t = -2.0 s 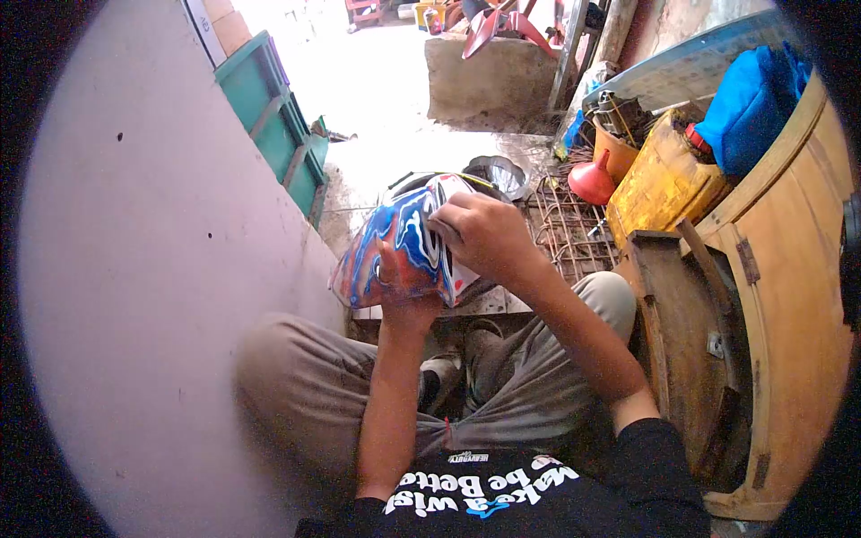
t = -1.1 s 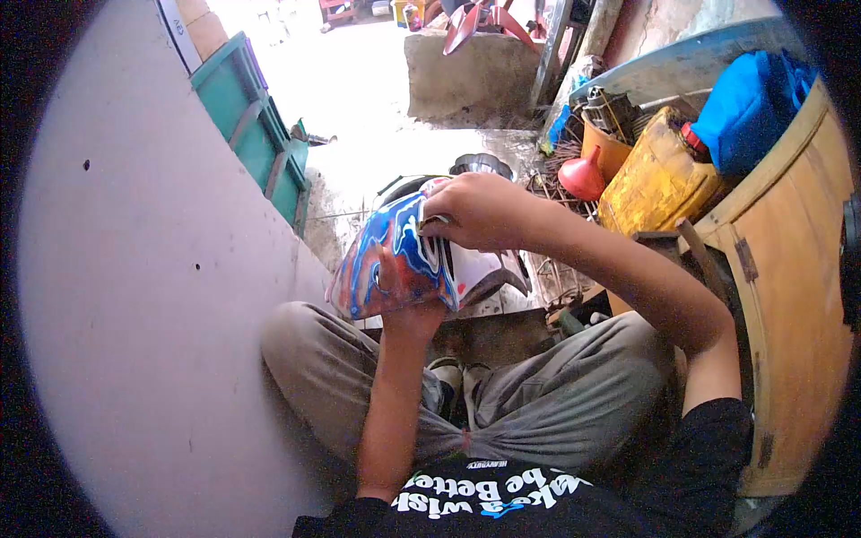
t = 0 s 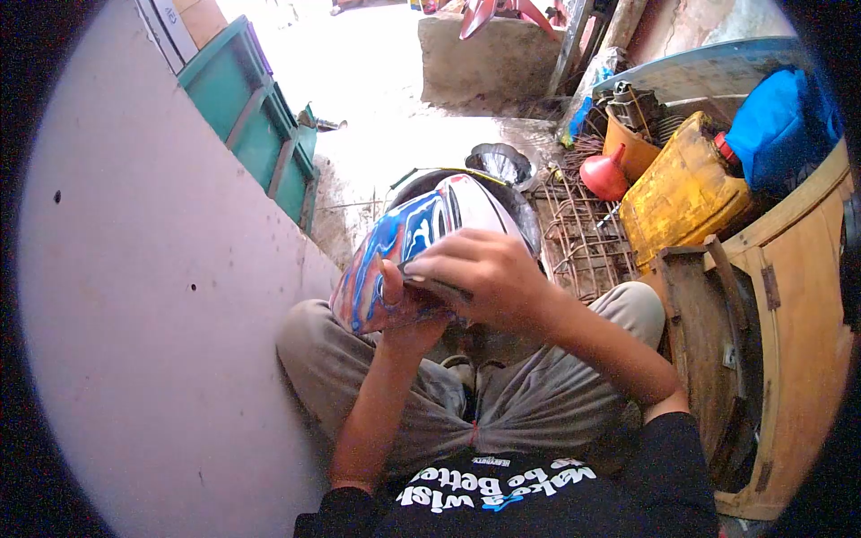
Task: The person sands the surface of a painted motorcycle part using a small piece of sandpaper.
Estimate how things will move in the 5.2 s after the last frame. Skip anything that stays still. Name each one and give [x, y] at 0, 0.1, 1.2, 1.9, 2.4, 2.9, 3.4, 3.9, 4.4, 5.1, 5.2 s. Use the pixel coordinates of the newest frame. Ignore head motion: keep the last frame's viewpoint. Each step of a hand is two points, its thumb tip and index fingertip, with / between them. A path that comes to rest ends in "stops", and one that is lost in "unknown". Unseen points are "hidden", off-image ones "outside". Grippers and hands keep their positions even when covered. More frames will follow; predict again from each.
blue, orange and white motorcycle fairing: [410, 246] [415, 257] [420, 253] [419, 263] [419, 267] [426, 267] [418, 259] [426, 267] [431, 268] [429, 267] [417, 261]
small folded piece of sandpaper: [433, 285] [450, 229] [436, 284] [466, 242] [448, 274] [472, 238] [440, 297] [457, 258] [467, 211] [471, 231] [444, 284]
left hand: [366, 263]/[437, 233] [369, 263]/[434, 225] [375, 275]/[429, 231] [369, 279]/[433, 233] [379, 283]/[432, 229] [379, 281]/[433, 233] [372, 284]/[428, 229] [380, 282]/[437, 227] [393, 282]/[432, 243] [396, 286]/[433, 245] [389, 284]/[429, 240]
right hand: [431, 278]/[420, 267] [445, 231]/[441, 223] [452, 278]/[436, 271] [462, 243]/[456, 235] [454, 276]/[446, 264] [469, 240]/[456, 230] [448, 283]/[436, 275] [455, 261]/[450, 252] [455, 214]/[448, 199] [461, 232]/[454, 225] [443, 282]/[438, 278]

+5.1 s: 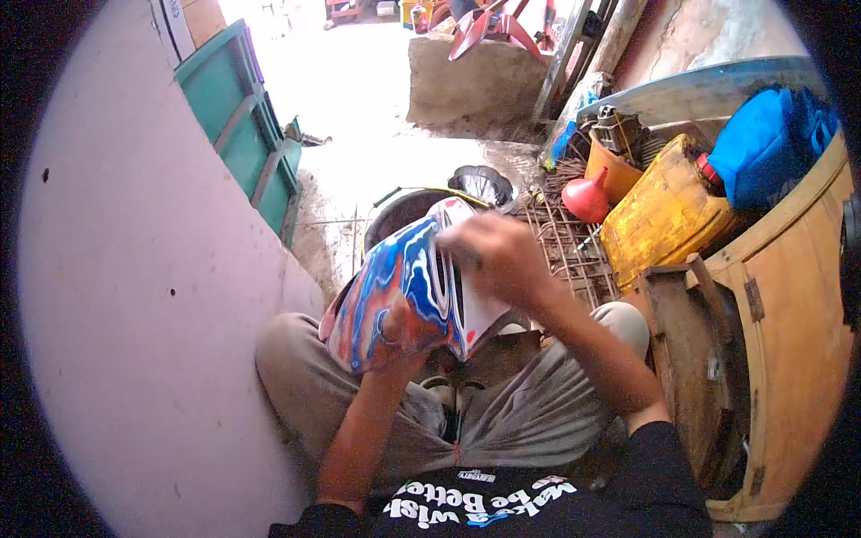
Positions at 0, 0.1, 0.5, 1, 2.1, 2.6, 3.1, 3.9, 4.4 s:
small folded piece of sandpaper: [459, 250] [432, 302] [461, 253] [424, 305] [471, 248] [422, 302] [471, 234] [427, 326] [471, 242]
left hand: [382, 304]/[418, 264] [375, 301]/[414, 259] [361, 305]/[423, 259] [364, 318]/[419, 263] [361, 319]/[413, 263] [372, 323]/[425, 263] [381, 323]/[423, 265] [368, 322]/[420, 264] [365, 320]/[420, 266]
right hand: [448, 251]/[442, 243] [431, 300]/[426, 296] [455, 254]/[459, 251] [436, 309]/[438, 300] [472, 253]/[468, 241] [436, 312]/[434, 302] [465, 235]/[462, 225] [426, 325]/[427, 317] [466, 248]/[465, 242]

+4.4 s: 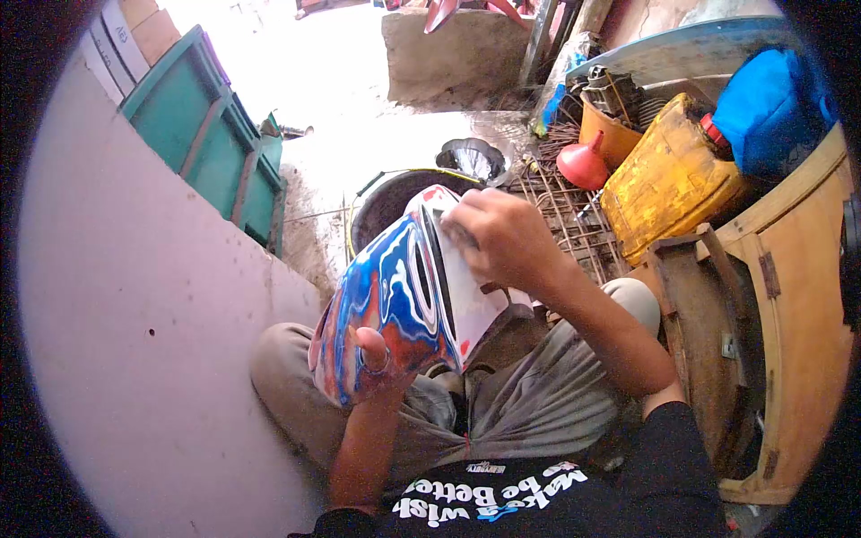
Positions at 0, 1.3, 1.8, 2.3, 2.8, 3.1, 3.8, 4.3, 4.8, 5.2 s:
blue, orange and white motorcycle fairing: [408, 293] [404, 292] [394, 290] [400, 291] [396, 289] [393, 284] [388, 284] [386, 286] [386, 284] [393, 285]
small folded piece of sandpaper: [457, 231] [455, 240] [425, 306] [448, 264] [443, 272] [426, 306] [432, 267] [418, 287] [419, 276] [441, 214]
left hand: [343, 339]/[405, 263] [340, 323]/[404, 258] [343, 322]/[405, 258] [344, 322]/[403, 262] [324, 324]/[404, 258] [329, 312]/[398, 252] [316, 298]/[386, 243] [327, 302]/[388, 241] [325, 292]/[384, 247] [335, 299]/[387, 245]
right hand: [453, 238]/[451, 232] [459, 247]/[454, 235] [438, 293]/[427, 285] [456, 267]/[445, 257] [448, 278]/[437, 265] [433, 312]/[428, 300] [439, 274]/[427, 261] [430, 295]/[415, 282] [425, 281]/[406, 265] [434, 216]/[433, 210]

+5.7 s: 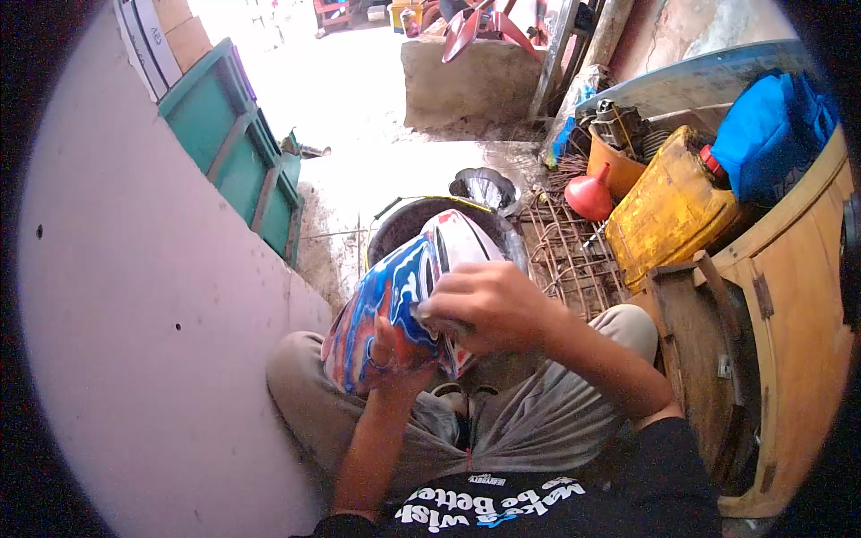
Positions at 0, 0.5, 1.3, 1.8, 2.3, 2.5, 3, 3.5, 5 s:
blue, orange and white motorcycle fairing: [409, 299] [428, 306] [416, 300] [412, 298] [422, 300] [405, 295] [413, 299] [414, 296] [411, 309]
small folded piece of sandpaper: [439, 321] [452, 234] [447, 275] [441, 278] [451, 244] [428, 318] [453, 247] [404, 357] [453, 274]
left hand: [369, 319]/[416, 270] [377, 322]/[419, 271] [360, 318]/[405, 270] [349, 316]/[412, 267] [360, 317]/[412, 269] [346, 310]/[400, 266] [348, 305]/[402, 265] [353, 327]/[399, 281] [348, 315]/[405, 262]
right hand: [442, 320]/[430, 313] [456, 241]/[445, 230] [447, 276]/[440, 271] [452, 278]/[440, 272] [455, 250]/[445, 240] [443, 316]/[431, 307] [454, 246]/[443, 238] [422, 341]/[408, 334] [451, 277]/[449, 268]

